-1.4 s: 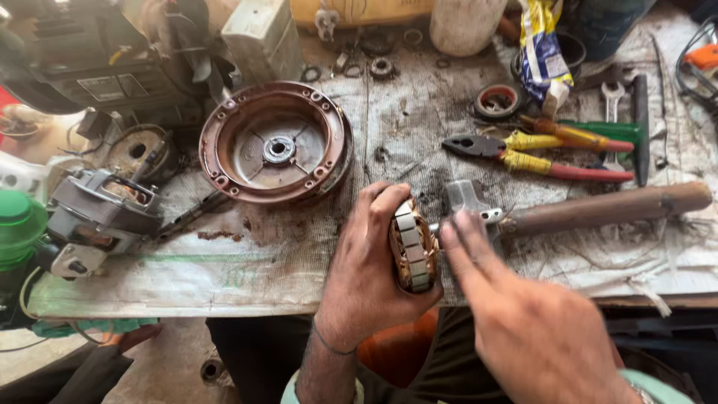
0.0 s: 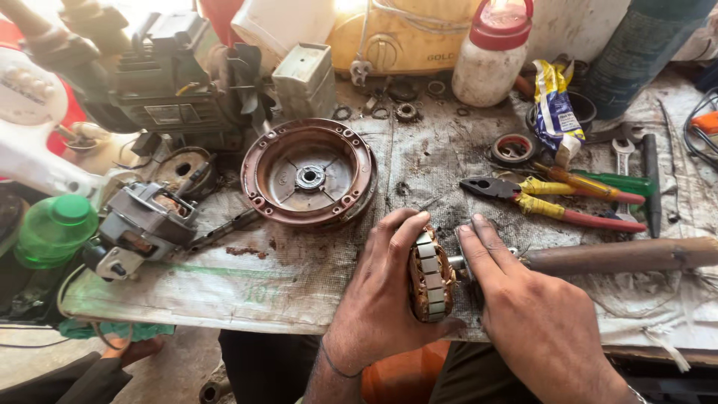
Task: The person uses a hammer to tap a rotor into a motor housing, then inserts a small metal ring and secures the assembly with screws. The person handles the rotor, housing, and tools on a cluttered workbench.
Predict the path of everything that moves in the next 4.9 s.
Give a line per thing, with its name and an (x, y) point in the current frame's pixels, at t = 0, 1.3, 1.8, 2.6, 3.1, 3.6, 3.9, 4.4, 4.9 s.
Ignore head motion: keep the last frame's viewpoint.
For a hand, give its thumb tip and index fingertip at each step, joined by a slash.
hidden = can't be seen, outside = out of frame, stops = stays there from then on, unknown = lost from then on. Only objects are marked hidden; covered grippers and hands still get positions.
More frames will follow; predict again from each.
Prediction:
flat grey abrasive strip: (471, 290) hidden hidden hidden hidden hidden (462, 303) (471, 264) hidden
left hand: (458, 327)/(422, 214) (446, 316)/(424, 213) (447, 314)/(422, 212) (447, 312)/(416, 210) (446, 315)/(416, 212) (447, 317)/(414, 213) (454, 320)/(421, 210) (461, 321)/(413, 206) (447, 314)/(433, 220)
right hand: (498, 294)/(468, 229) (501, 310)/(467, 241) (498, 313)/(464, 243) (490, 315)/(459, 248) (488, 316)/(456, 248) (489, 308)/(455, 244) (486, 298)/(450, 235) (506, 291)/(473, 229) (504, 313)/(467, 249)

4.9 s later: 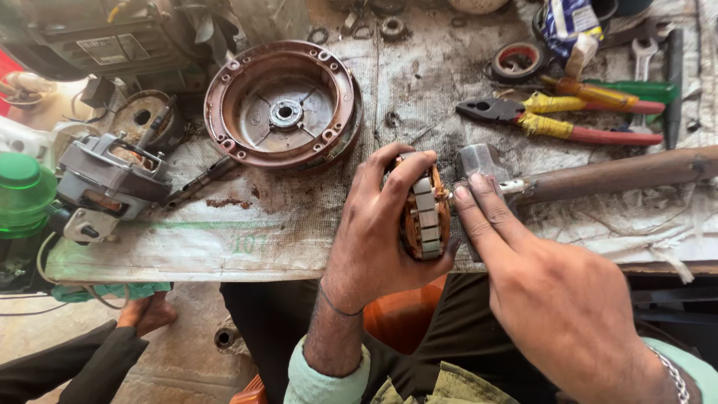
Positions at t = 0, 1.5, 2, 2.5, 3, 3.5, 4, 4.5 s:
right hand: (503, 243)/(465, 181) (495, 252)/(463, 188) (502, 243)/(458, 173) (496, 243)/(461, 177) (496, 248)/(461, 184) (505, 241)/(463, 170) (487, 243)/(456, 175) (499, 238)/(460, 164)

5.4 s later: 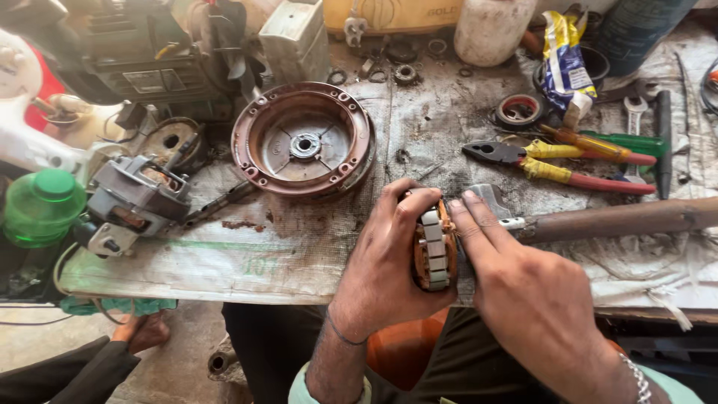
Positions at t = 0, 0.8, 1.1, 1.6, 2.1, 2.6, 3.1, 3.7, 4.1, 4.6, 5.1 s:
flat grey abrasive strip: (468, 269) hidden hidden hidden hidden (470, 247) (472, 245) (475, 243) hidden hidden hidden
left hand: (455, 289)/(434, 188) (455, 274)/(428, 176) (454, 276)/(431, 179) (455, 277)/(430, 177) (452, 274)/(425, 180) (462, 289)/(430, 177) (456, 273)/(439, 176) (456, 275)/(438, 180) (453, 277)/(438, 179) stops
right hand: (491, 273)/(463, 209) (508, 276)/(480, 213) (500, 273)/(472, 206) (495, 269)/(471, 204) (497, 271)/(467, 201) (491, 254)/(475, 199) (509, 279)/(485, 211) (504, 263)/(480, 205) (502, 280)/(465, 208) (500, 281)/(470, 209) (501, 268)/(471, 200)

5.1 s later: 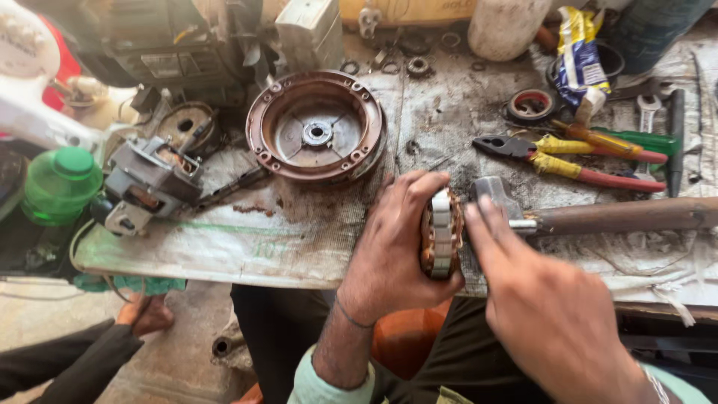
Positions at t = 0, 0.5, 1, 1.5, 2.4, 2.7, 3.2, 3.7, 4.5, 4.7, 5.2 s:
flat grey abrasive strip: hidden (480, 237) (479, 238) (478, 239) (475, 228) (475, 224) (475, 222) (476, 224) (480, 225) stops
right hand: (506, 263)/(479, 195) (501, 248)/(475, 188) (505, 273)/(480, 210) (504, 255)/(473, 192) (506, 266)/(476, 204) (510, 255)/(488, 200) (502, 234)/(479, 193) (505, 246)/(478, 191) (506, 252)/(482, 192) (515, 253)/(485, 192) (512, 247)/(485, 186)

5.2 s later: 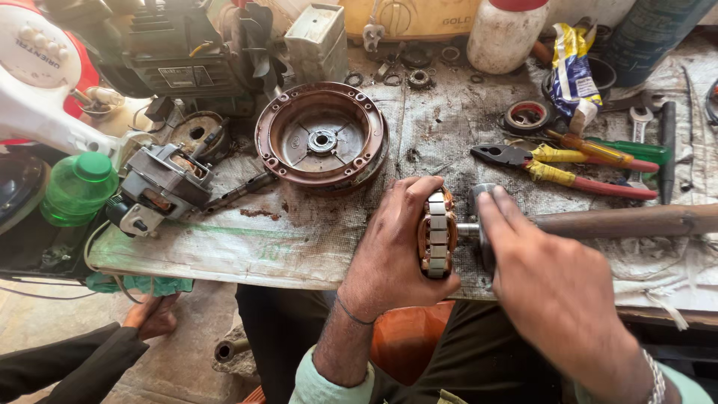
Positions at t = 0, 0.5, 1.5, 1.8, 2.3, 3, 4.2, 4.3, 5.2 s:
flat grey abrasive strip: (484, 232) (481, 231) (478, 230) (481, 228) (476, 232) (480, 227) (467, 255) (471, 225) (464, 257)
right hand: (511, 253)/(484, 194) (507, 254)/(481, 198) (511, 256)/(484, 196) (513, 261)/(486, 201) (506, 257)/(485, 206) (509, 264)/(486, 205) (497, 268)/(476, 209) (496, 263)/(475, 205) (497, 264)/(474, 211)

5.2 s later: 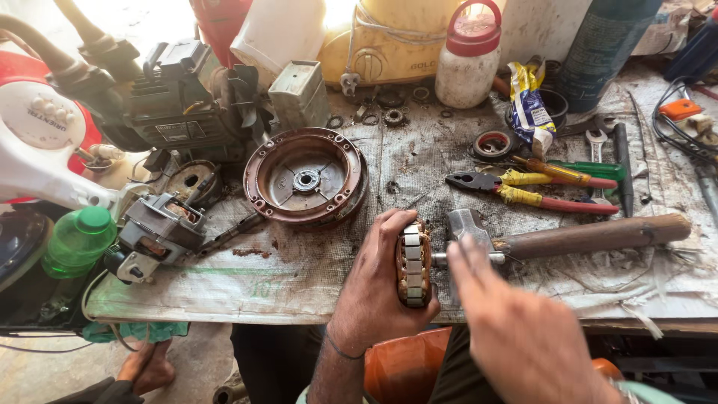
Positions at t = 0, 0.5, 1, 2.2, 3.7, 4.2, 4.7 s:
flat grey abrasive strip: (454, 281) (454, 253) (454, 243) (459, 243) (457, 243) (458, 242) (463, 242)
left hand: (431, 297)/(410, 208) (430, 293)/(412, 208) (431, 295)/(411, 209) (446, 304)/(416, 207) (435, 291)/(412, 209) stops
right hand: (486, 285)/(460, 235) (480, 287)/(460, 236) (483, 282)/(458, 225) (486, 281)/(463, 227) (478, 280)/(457, 221) (473, 270)/(462, 218) (457, 272)/(462, 220)

